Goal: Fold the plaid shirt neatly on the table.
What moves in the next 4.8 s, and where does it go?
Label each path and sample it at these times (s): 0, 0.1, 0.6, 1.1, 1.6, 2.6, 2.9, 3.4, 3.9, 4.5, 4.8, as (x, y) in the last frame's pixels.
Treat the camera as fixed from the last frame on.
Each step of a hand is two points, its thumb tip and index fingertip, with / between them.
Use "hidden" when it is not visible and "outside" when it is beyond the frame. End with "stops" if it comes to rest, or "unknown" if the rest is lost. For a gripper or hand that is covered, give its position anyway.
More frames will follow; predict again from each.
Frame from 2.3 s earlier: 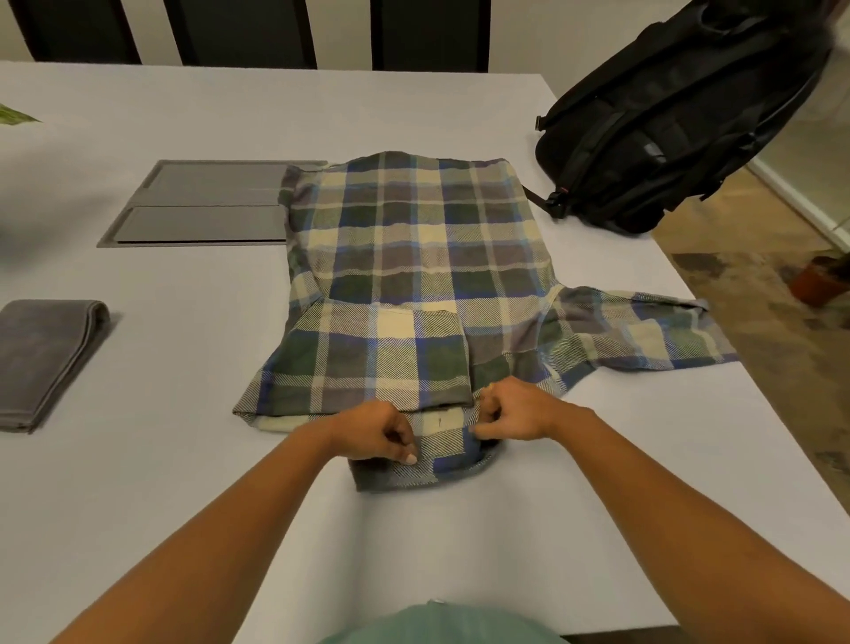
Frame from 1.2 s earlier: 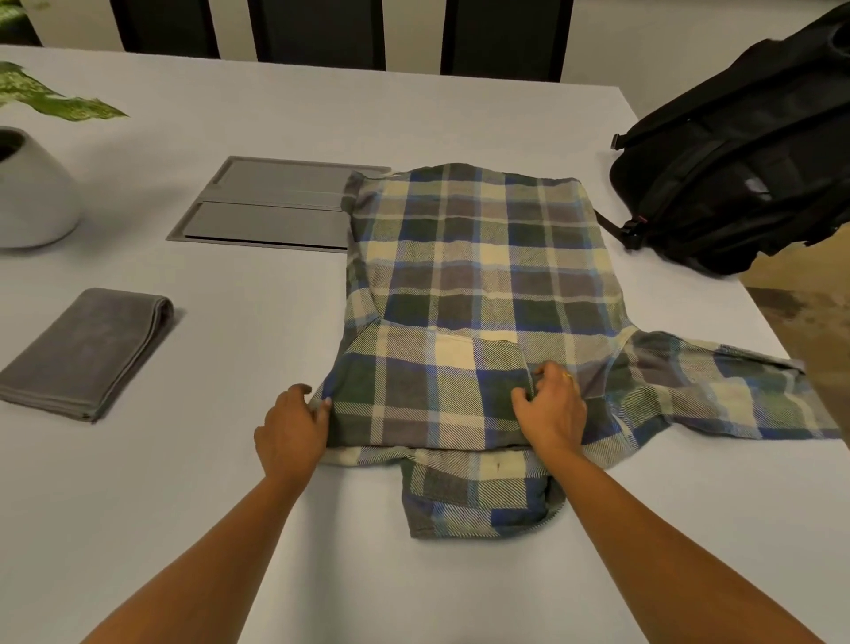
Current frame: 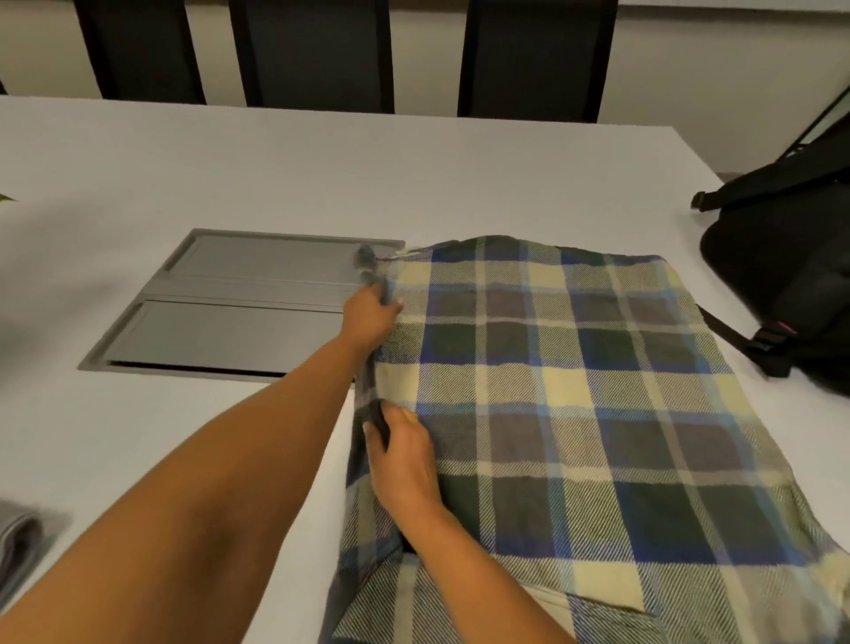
plaid shirt: (571, 491) (573, 491) (590, 493) (598, 517) (614, 553) (657, 603) (648, 616) (596, 620) (596, 637) (538, 611) (537, 628)
left hand: (400, 299)/(392, 296) (436, 278)/(429, 280) (459, 349)/(453, 331) (439, 556)/(411, 488) outside outside outside outside outside outside outside
right hand: (370, 413)/(374, 390) (403, 404)/(408, 380) (463, 468)/(461, 461) (557, 622)/(574, 587) outside outside outside outside outside outside outside

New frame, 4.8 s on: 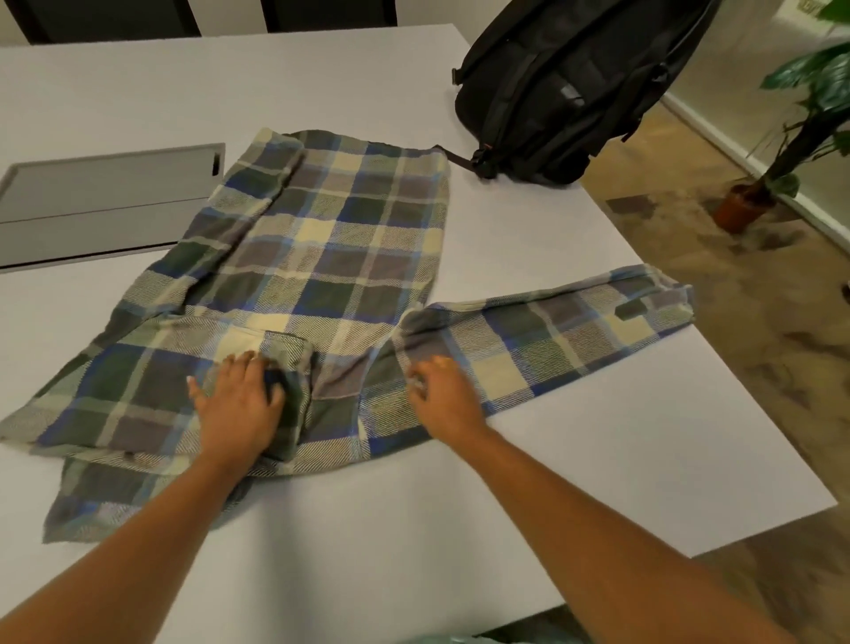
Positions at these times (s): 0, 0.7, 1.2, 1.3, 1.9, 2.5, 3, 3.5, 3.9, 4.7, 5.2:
plaid shirt: (299, 289) (309, 294) (309, 295) (310, 296) (320, 296) (319, 298) (304, 296) (299, 293) (312, 289) (319, 288) (312, 291)
left hand: (278, 380)/(263, 354) (433, 390)/(404, 345) (431, 402)/(401, 355) (430, 405)/(402, 355) (429, 401)/(397, 356) (426, 398)/(399, 357) (337, 327)/(348, 329) (363, 408)/(347, 372) (405, 428)/(371, 370) (377, 396)/(343, 351) (381, 379)/(364, 351)
right hand: (408, 381)/(410, 369) (470, 395)/(474, 393) (545, 397)/(558, 415) (563, 388)/(571, 393) (709, 412)/(711, 406) (731, 416)/(756, 410) (458, 422)/(468, 414) (606, 386)/(610, 373) (636, 329)/(636, 316) (480, 350)/(483, 340) (441, 365)/(451, 363)

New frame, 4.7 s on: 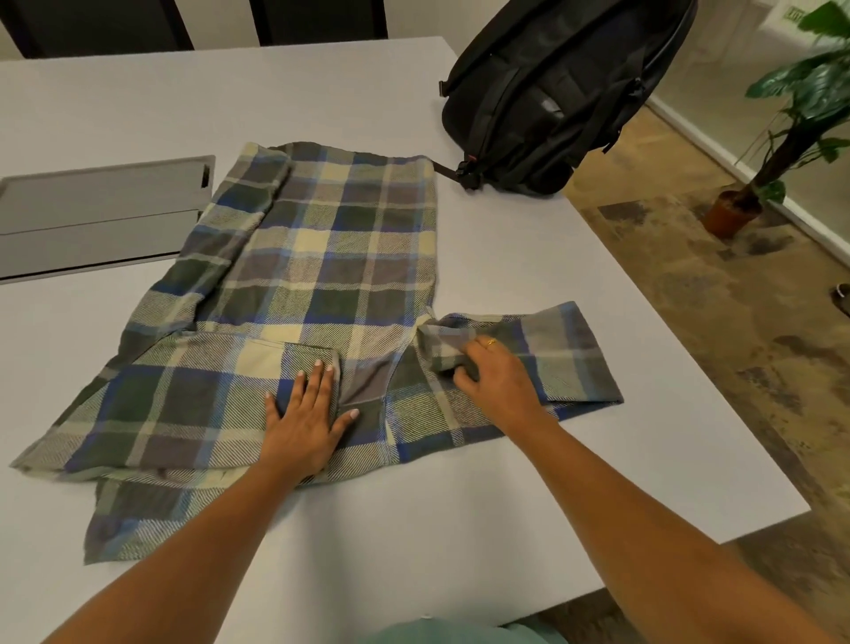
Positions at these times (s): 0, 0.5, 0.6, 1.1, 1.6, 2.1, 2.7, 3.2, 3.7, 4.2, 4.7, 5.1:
plaid shirt: (299, 300) (293, 303) (293, 303) (297, 303) (300, 305) (304, 303) (307, 305) (265, 310) (233, 313) (207, 315) (197, 319) (215, 319)
left hand: (356, 407)/(326, 361) (359, 390)/(346, 361) (377, 388)/(361, 363) (384, 387)/(373, 384) (386, 387)/(376, 384) (406, 395)/(393, 383) (400, 326)/(408, 348) (213, 320)/(211, 308) (141, 380)/(128, 383) (86, 357)/(67, 362) (83, 385)/(76, 375) (226, 415)/(185, 377)
right hand: (458, 360)/(461, 349) (419, 375)/(431, 373) (478, 362)/(482, 357) (526, 395)/(528, 387) (570, 366)/(577, 371) (586, 359)/(594, 356) (464, 325)/(472, 320) (289, 337)/(281, 343) (268, 409)/(289, 391) (242, 397)/(251, 386) (245, 380)/(241, 375) (317, 413)/(310, 386)

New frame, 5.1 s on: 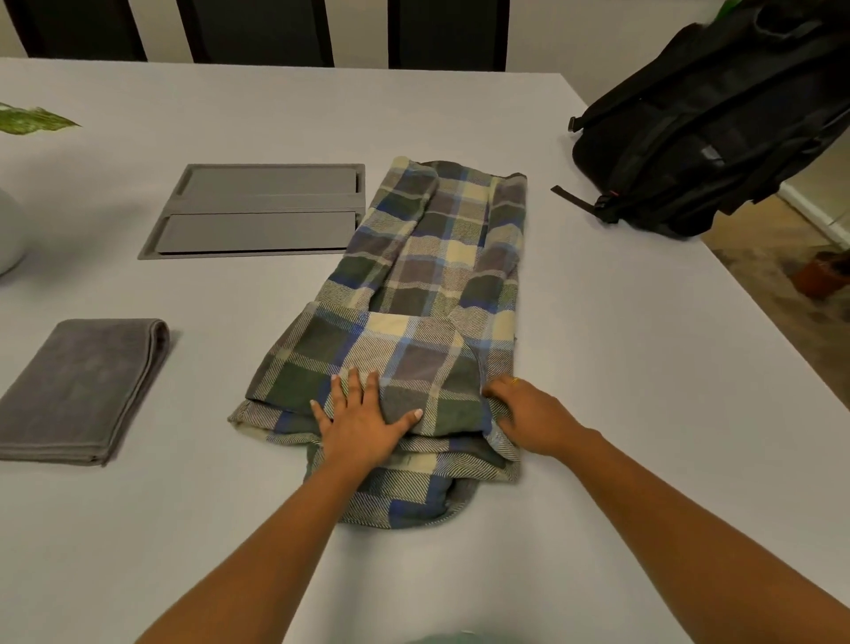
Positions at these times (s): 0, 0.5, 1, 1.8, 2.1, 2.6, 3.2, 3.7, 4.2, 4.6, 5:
plaid shirt: (409, 316) (400, 324) (370, 342) (381, 342) (408, 351) (438, 375) (432, 375) (438, 372) (448, 371) (473, 380) (478, 383)
left hand: (418, 405)/(372, 364) (365, 398)/(347, 359) (372, 398)/(342, 377) (400, 415)/(347, 386) (399, 423)/(353, 381) (386, 393)/(366, 378) (427, 401)/(419, 394) (425, 395)/(408, 372) (443, 400)/(385, 370) (481, 408)/(413, 378) (485, 410)/(418, 378)
right hand: (492, 416)/(481, 390) (434, 460)/(438, 416) (416, 447)/(403, 441) (506, 330)/(503, 332) (543, 382)/(541, 383) (550, 458)/(563, 467) (662, 405)/(675, 389) (683, 348)/(680, 343) (638, 376)/(656, 353) (672, 379)/(687, 358) (694, 368)/(732, 359)

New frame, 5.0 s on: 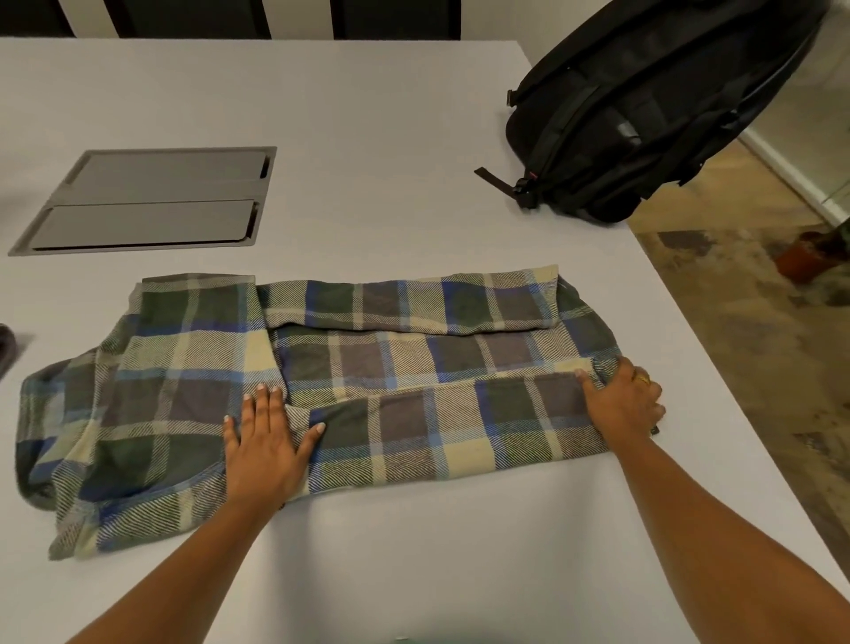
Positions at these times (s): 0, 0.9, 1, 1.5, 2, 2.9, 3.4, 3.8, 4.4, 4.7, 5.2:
plaid shirt: (332, 390) (263, 393) (265, 392) (281, 388) (347, 382) (391, 358) (391, 352) (392, 354) (387, 352) (387, 358) (378, 375)
left hand: (321, 423)/(273, 384) (280, 404)/(263, 374) (274, 399)/(254, 367) (277, 392)/(267, 356) (293, 380)/(299, 327) (360, 367)/(334, 360) (317, 249)/(309, 255) (322, 237)/(315, 252) (311, 241)/(308, 247) (304, 293)/(298, 304) (278, 312)/(274, 324)
right hand: (580, 371)/(626, 360) (374, 376)/(377, 363) (363, 403)/(385, 370) (366, 410)/(385, 350) (435, 322)/(447, 305) (408, 320)/(403, 273) (465, 261)/(494, 253) (468, 261)/(484, 265) (481, 250)/(479, 260) (491, 285)/(488, 294) (498, 303)/(501, 315)

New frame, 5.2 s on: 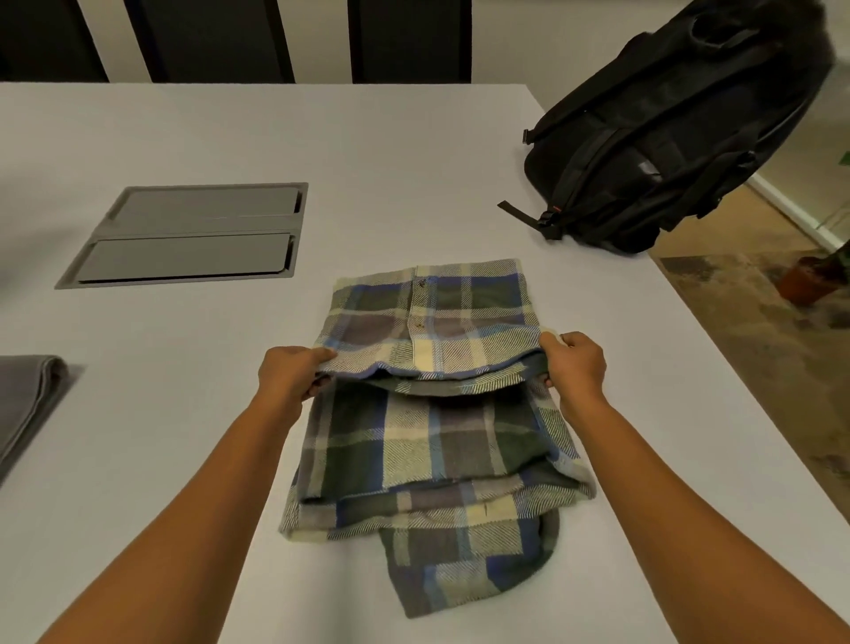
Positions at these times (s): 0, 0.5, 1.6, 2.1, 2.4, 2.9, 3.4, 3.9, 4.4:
plaid shirt: (432, 405) (440, 440) (428, 405) (424, 393) (423, 396) (420, 399) (417, 397) (392, 436) (394, 436)
left hand: (333, 344)/(328, 355) (326, 447)/(321, 463) (375, 459)/(356, 406) (322, 420)/(304, 413) (310, 419)/(296, 407) (324, 429)/(313, 408) (404, 438)/(402, 424) (331, 429)/(329, 407) (320, 459)/(299, 422)
right hand: (546, 333)/(549, 345) (580, 410)/(586, 419) (454, 452)/(476, 389) (526, 428)/(549, 406) (539, 421)/(550, 409) (522, 420)/(525, 407) (444, 434)/(463, 410) (356, 501)/(342, 487) (349, 489)/(359, 424)

